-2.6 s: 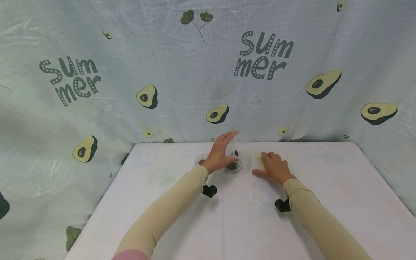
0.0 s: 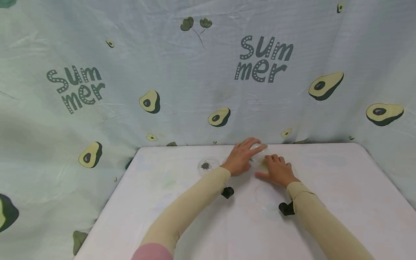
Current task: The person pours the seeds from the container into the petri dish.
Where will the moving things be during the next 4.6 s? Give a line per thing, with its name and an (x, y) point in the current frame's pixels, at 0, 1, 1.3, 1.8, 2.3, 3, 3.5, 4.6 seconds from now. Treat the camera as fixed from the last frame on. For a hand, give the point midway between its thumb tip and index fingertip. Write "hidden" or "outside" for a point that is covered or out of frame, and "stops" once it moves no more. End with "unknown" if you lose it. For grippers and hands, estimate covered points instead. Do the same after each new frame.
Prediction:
clear plastic seed container: (254, 153) (255, 153) (256, 154) (256, 153) (253, 152) (251, 150) (244, 151) (232, 153)
left hand: (255, 154) (257, 151) (258, 152) (258, 152) (254, 151) (248, 150) (240, 151) (227, 153)
right hand: (258, 165) (258, 165) (258, 165) (258, 165) (259, 165) (262, 165) (263, 167) (261, 175)

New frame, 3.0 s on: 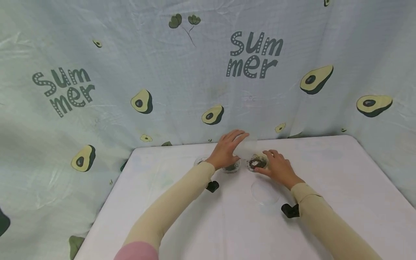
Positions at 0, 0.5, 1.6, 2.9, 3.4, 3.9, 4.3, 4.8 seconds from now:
clear plastic seed container: (245, 147) (239, 148) (226, 150) (215, 155) (207, 155) (203, 155) (198, 156) (192, 157)
clear petri dish lid: (265, 191) (265, 191) (265, 191) (264, 192) (263, 190) (262, 184) (262, 177) (261, 170)
left hand: (242, 146) (235, 148) (222, 150) (210, 154) (203, 155) (198, 155) (193, 156) (187, 156)
right hand: (257, 161) (258, 163) (256, 171) (260, 191) (258, 192) (258, 183) (258, 178) (258, 171)

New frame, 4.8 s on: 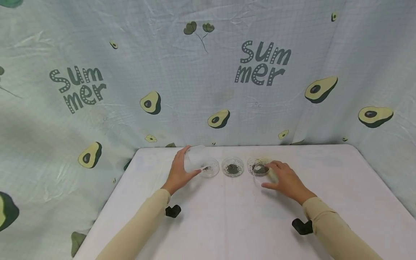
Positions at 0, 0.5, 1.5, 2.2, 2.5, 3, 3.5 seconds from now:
clear plastic seed container: (197, 159) (194, 162) (186, 162) (183, 164) stops
clear petri dish lid: (265, 175) (263, 170) (260, 165) stops
left hand: (193, 158) (189, 161) (182, 161) (177, 162) stops
right hand: (262, 175) (262, 171) (257, 166) (253, 165) unknown

